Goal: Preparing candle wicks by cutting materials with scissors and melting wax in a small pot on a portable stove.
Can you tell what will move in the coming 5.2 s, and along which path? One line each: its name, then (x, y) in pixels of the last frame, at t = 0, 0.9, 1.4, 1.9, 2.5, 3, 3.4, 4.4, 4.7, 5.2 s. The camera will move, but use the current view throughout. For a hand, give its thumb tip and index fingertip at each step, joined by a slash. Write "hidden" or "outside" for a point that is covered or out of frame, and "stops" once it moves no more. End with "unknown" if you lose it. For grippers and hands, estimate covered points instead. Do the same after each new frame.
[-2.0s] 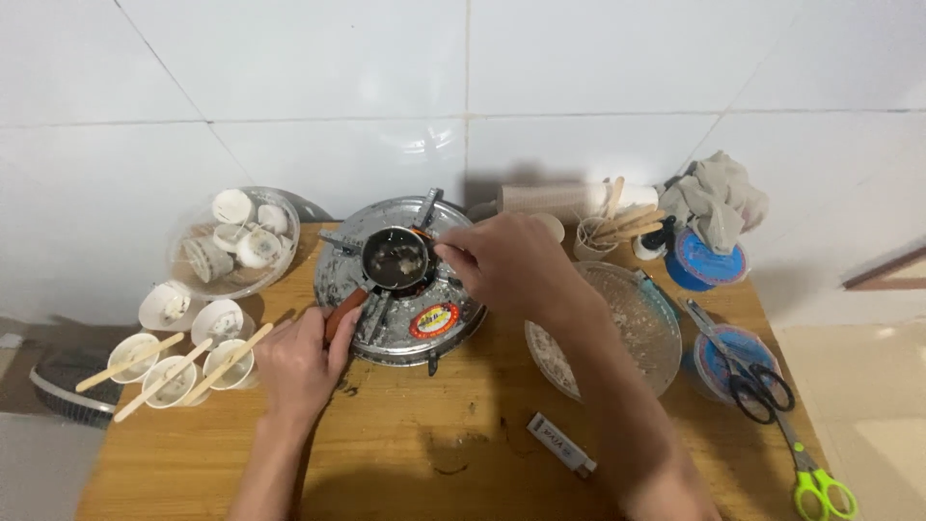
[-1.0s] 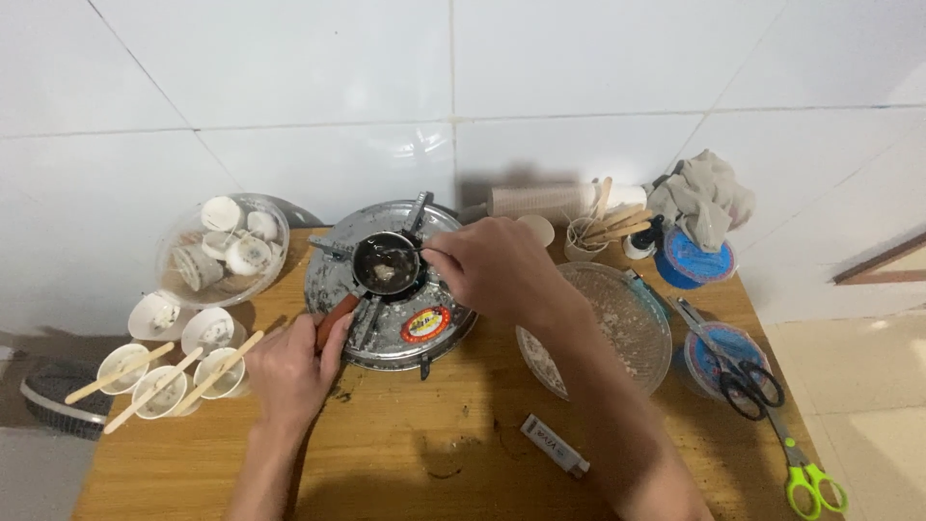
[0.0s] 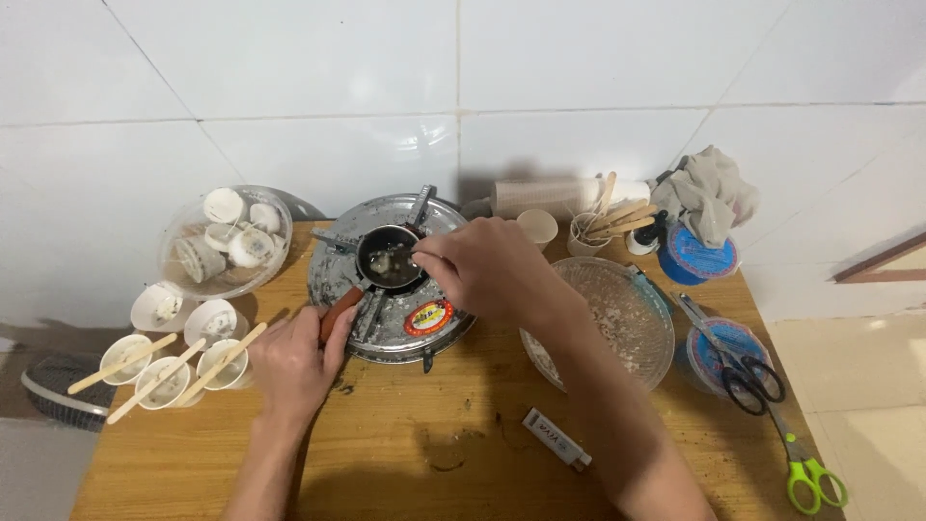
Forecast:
thin metal stirring spoon: (404, 255) (408, 254) (411, 257) (410, 264) (423, 260) (418, 263) (405, 260) (416, 254) stops
right hand: (426, 263)/(440, 281) (435, 257)/(444, 274) (431, 262)/(436, 276) (433, 264)/(440, 278) (448, 265)/(456, 278) (441, 260)/(447, 272) (428, 261)/(427, 271) (438, 248)/(444, 259) (439, 245)/(441, 257) (439, 251)/(446, 265)

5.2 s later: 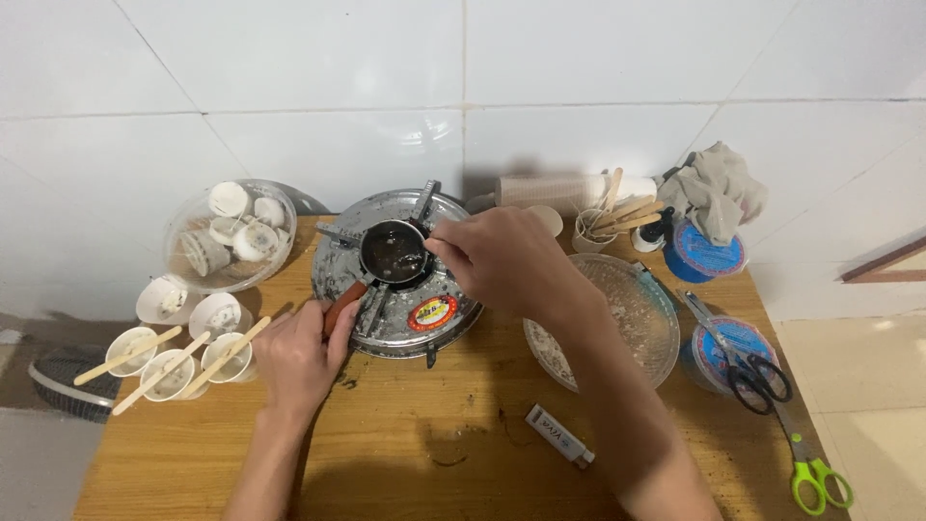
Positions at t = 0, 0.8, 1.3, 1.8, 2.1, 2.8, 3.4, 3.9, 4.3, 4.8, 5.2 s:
right hand: (443, 245)/(449, 260) (437, 241)/(430, 243) (432, 246)/(426, 248) (444, 237)/(437, 244) (442, 240)/(436, 245) (448, 242)/(449, 244) (441, 229)/(439, 236) (439, 242)/(445, 252) (446, 237)/(443, 240) (443, 245)/(441, 248) (441, 236)/(442, 237)

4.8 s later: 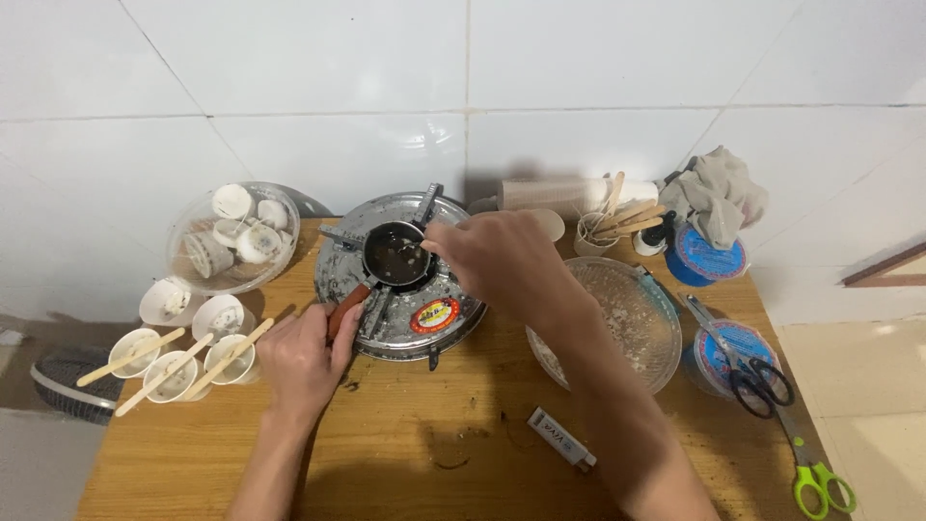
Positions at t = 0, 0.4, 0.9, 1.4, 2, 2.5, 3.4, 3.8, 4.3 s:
thin metal stirring spoon: (415, 243) (417, 238) (422, 241) (417, 249) (420, 240) (408, 246) (423, 236) (405, 251) (404, 258)
right hand: (445, 248)/(443, 251) (444, 239)/(445, 240) (442, 242)/(442, 242) (436, 243)/(445, 248) (439, 243)/(441, 241) (431, 249)/(428, 249) (444, 237)/(445, 239) (432, 252)/(427, 254) (430, 259)/(424, 260)

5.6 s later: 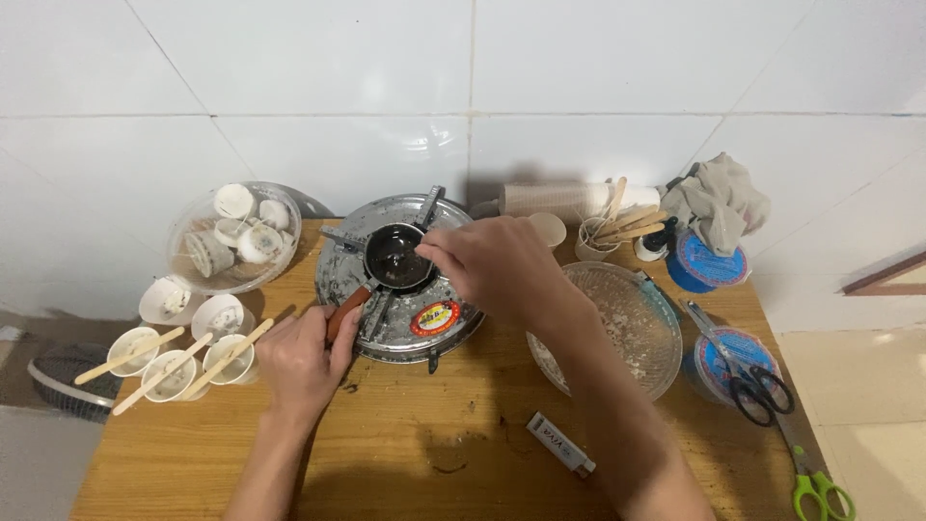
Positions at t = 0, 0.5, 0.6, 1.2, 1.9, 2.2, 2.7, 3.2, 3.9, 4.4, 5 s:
thin metal stirring spoon: (411, 253) (417, 254) (417, 251) (441, 249) (441, 254) (442, 254) (439, 248) (410, 238) (411, 239) (413, 246) (393, 268)
right hand: (432, 252)/(430, 257) (438, 250)/(441, 256) (438, 245)/(438, 250) (461, 232)/(469, 247) (456, 242)/(463, 275) (459, 236)/(467, 266) (460, 225)/(472, 236) (431, 230)/(434, 238) (431, 228)/(437, 237) (433, 237)/(444, 242) (405, 263)/(402, 257)

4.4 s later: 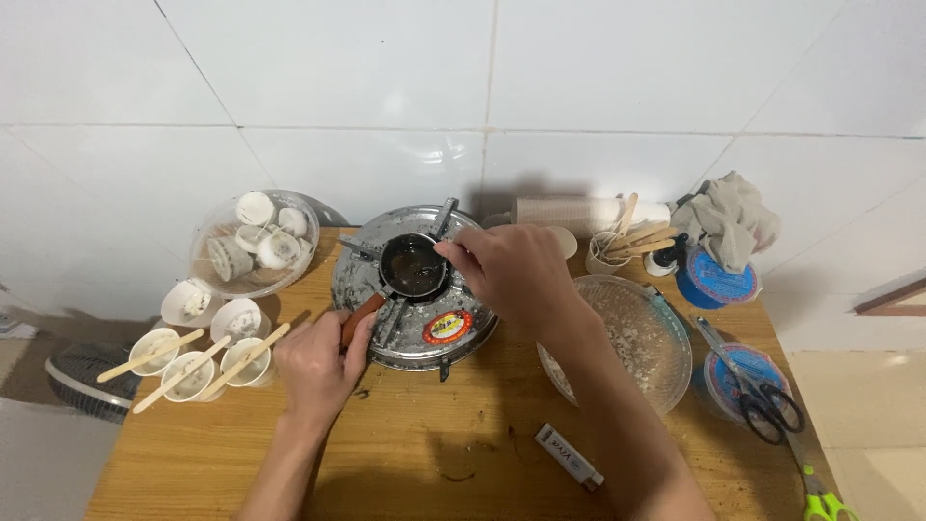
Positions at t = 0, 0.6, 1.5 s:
thin metal stirring spoon: (430, 256) (410, 277) (425, 267)
right hand: (449, 248)/(459, 253) (423, 272)/(419, 267) (443, 260)/(450, 272)

